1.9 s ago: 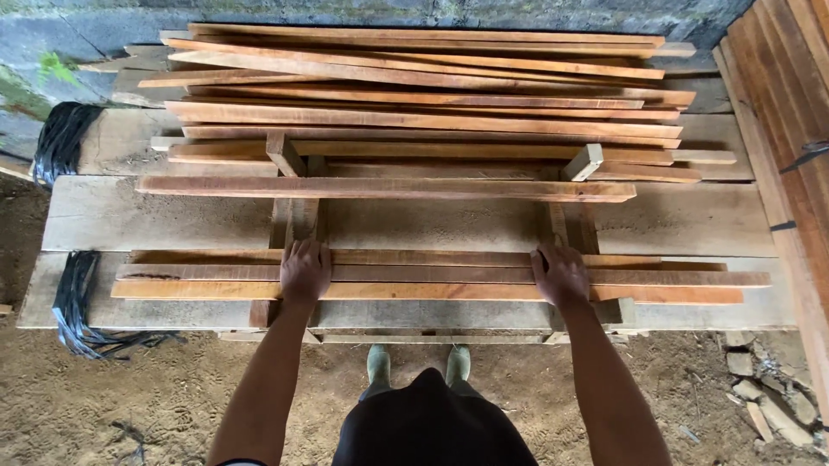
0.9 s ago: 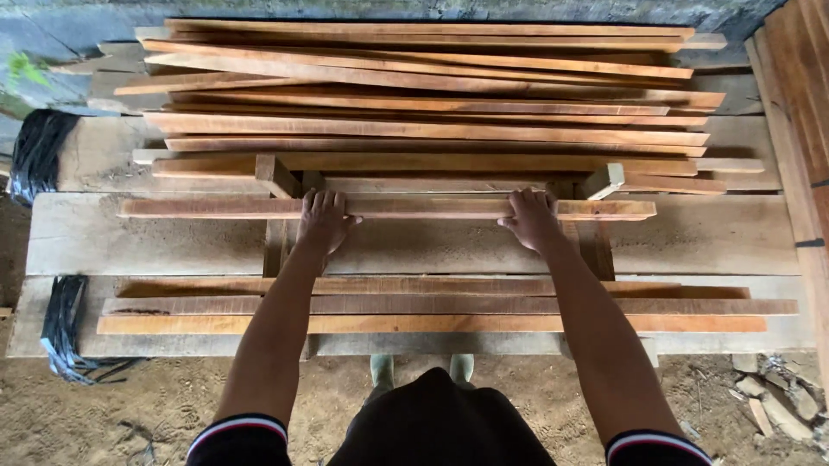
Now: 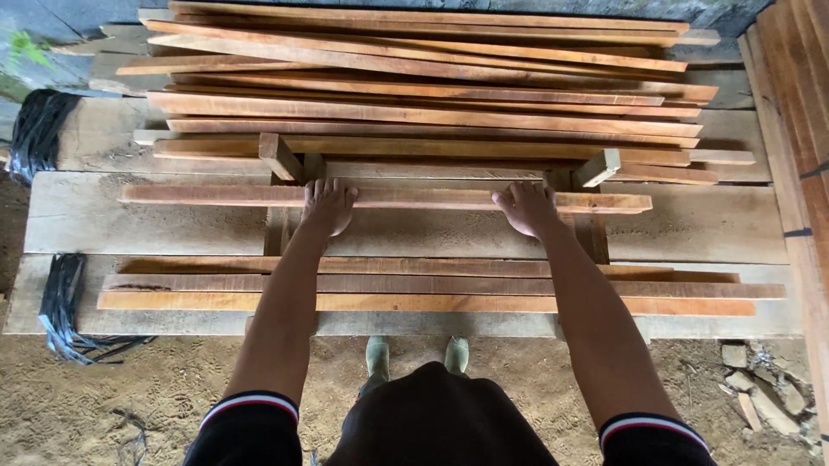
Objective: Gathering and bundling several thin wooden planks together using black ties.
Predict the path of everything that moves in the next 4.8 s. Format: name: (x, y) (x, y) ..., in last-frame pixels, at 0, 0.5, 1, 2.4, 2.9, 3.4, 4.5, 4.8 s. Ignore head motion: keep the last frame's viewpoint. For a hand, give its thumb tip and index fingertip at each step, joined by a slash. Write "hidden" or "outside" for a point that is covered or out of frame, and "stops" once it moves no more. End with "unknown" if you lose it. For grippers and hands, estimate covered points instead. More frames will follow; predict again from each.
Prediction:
reddish-brown wooden plank: (386, 198) (388, 222) (388, 244) (381, 249) (385, 254) (387, 241) stops
bunch of three thin wooden planks: (434, 285) (434, 285) (434, 285) (427, 279) (437, 280) (437, 262) stops
left hand: (351, 190)/(340, 196) (352, 215)/(339, 218) (350, 239)/(338, 240) (393, 251)/(382, 247) (390, 257)/(380, 251) (388, 274)/(380, 242) (294, 258)/(309, 244) (201, 280)/(184, 245)
right hand: (495, 198)/(509, 198) (498, 222)/(514, 220) (498, 248)/(513, 250) (427, 259)/(448, 251) (423, 261)/(443, 251) (426, 260)/(440, 242) (316, 271)/(349, 233) (267, 272)/(294, 232)

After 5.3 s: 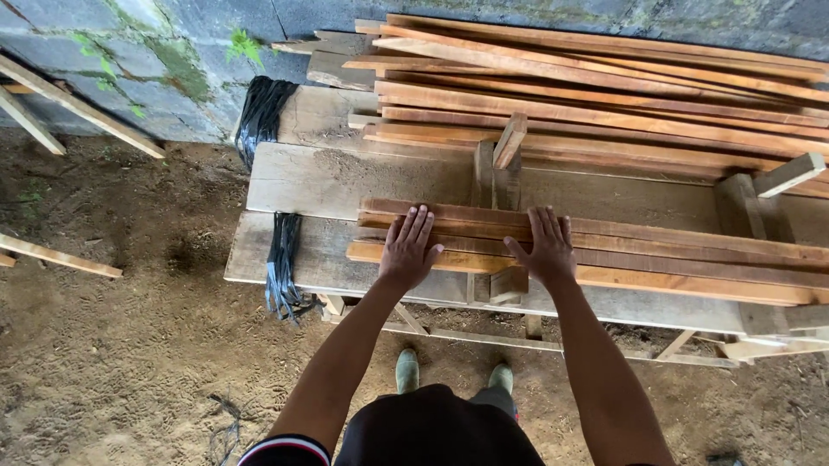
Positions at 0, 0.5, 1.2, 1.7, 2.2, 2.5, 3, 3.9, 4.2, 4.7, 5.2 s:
left hand: (441, 248)/(430, 213) (440, 253)/(431, 217) (348, 221)/(351, 202) (326, 224)/(348, 207) (348, 224)/(353, 209) (348, 200)/(347, 196) (365, 195)/(366, 194) (395, 219)/(395, 198) (399, 224)/(396, 197) (392, 214)/(394, 202) (279, 238)/(272, 239)
right hand: (507, 242)/(530, 210) (508, 235)/(528, 220) (426, 228)/(435, 200) (425, 229)/(434, 200) (424, 228)/(434, 199) (423, 227)/(433, 199) (422, 227)/(437, 199) stops

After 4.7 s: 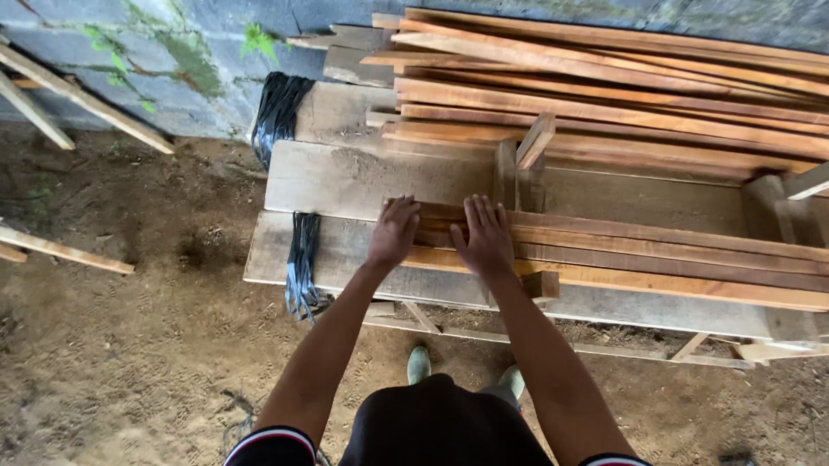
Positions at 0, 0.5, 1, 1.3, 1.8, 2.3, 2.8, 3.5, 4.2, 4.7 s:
black plastic tie: hidden hidden hidden (289, 243) (295, 224) (421, 245) (584, 304) (636, 309) (622, 263) (637, 248)
left hand: (417, 215)/(418, 202) (298, 238)/(291, 238) (295, 248)/(288, 254) (281, 241)/(286, 245) (285, 196)/(294, 199) (416, 234)/(412, 223) (515, 262)/(521, 258) (602, 292)/(606, 291) (575, 232)/(582, 234) (602, 258)/(598, 249)
right hand: (451, 227)/(467, 200) (453, 231)/(466, 202) (453, 230)/(466, 203) (454, 229)/(466, 204) (453, 228)/(467, 201) (444, 278)/(440, 253) (632, 333)/(627, 341) (695, 333)/(693, 292) (642, 279)/(642, 272) (626, 239)/(628, 243)

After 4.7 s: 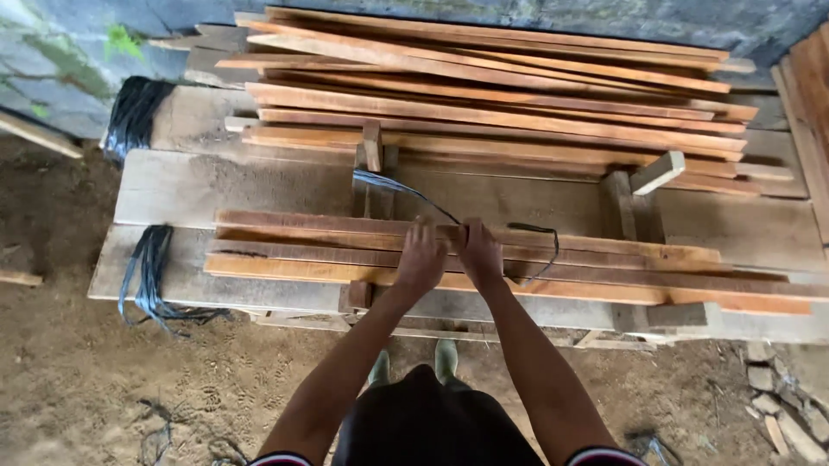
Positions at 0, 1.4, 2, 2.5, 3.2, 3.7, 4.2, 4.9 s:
black plastic tie: (473, 237) (458, 235) (447, 237) (444, 227) (448, 252) (443, 259) (435, 257) (403, 246)
left hand: (443, 248)/(437, 239) (443, 321)/(448, 301) (439, 291)/(433, 294) (432, 312)/(437, 293) (418, 312)/(431, 300) (424, 309)/(431, 301) (426, 283)/(426, 282) (401, 250)/(400, 252)
right hand: (460, 229)/(468, 232) (453, 230)/(452, 232) (453, 234)/(453, 238) (443, 224)/(443, 223) (454, 280)/(443, 281) (447, 278)/(438, 271) (441, 247)/(430, 244) (424, 196)/(423, 192)

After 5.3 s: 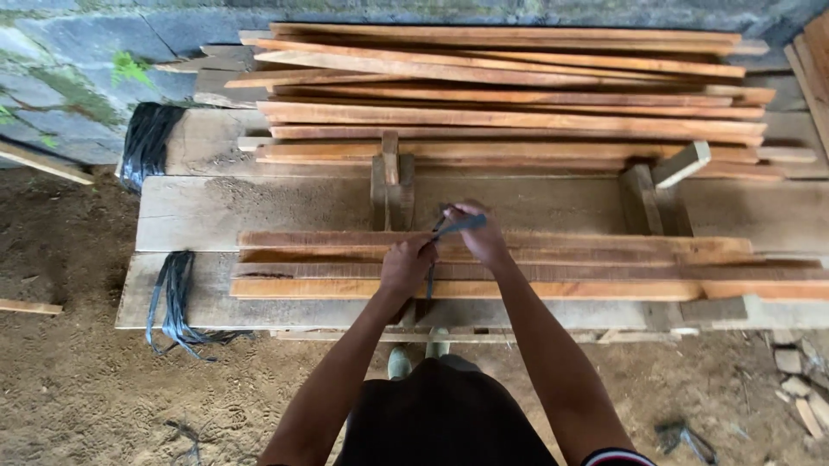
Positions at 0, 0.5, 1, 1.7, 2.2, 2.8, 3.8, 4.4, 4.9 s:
left hand: (432, 244)/(433, 245) (440, 214)/(436, 224) (446, 225)/(438, 219) (453, 239)/(445, 234) (433, 226)/(424, 247) (423, 215)/(422, 242) (441, 214)/(432, 226) (422, 217)/(421, 222) (431, 216)/(427, 224)
right hand: (449, 212)/(450, 210) (454, 205)/(448, 215) (453, 215)/(452, 209) (456, 211)/(453, 217) (444, 233)/(450, 243) (440, 231)/(436, 230) (432, 200)/(439, 207) (440, 206)/(441, 206) (438, 199)/(440, 200)

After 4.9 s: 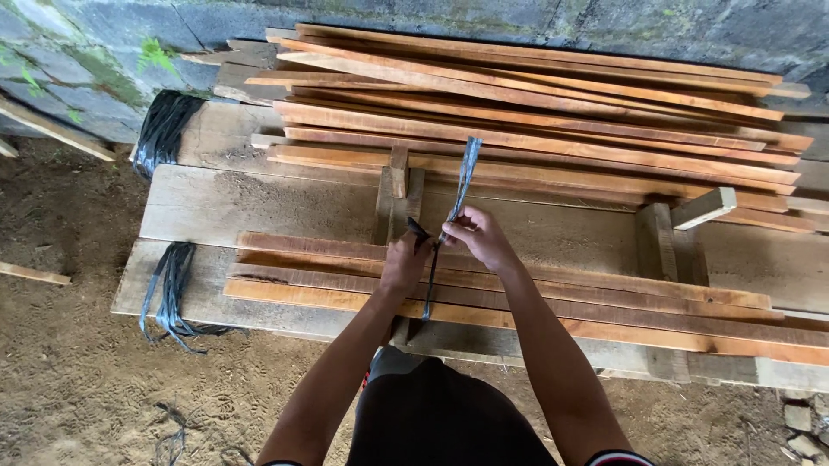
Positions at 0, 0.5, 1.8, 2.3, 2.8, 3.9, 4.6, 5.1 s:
black plastic tie: (437, 252) (441, 256) (435, 263) (439, 268) (441, 283) (437, 274) (441, 285) (432, 280)
left hand: (435, 240)/(431, 247) (435, 240)/(432, 249) (442, 239)/(436, 253) (433, 245)/(428, 266) (442, 283)/(438, 269) (430, 250)/(437, 264) (430, 252)/(437, 262) (426, 237)/(430, 251)
right hand: (444, 224)/(447, 224) (447, 219)/(449, 220) (444, 206)/(453, 214) (440, 213)/(443, 223) (443, 249)/(452, 250) (452, 214)/(458, 225) (447, 246)/(447, 251) (446, 213)/(450, 226)

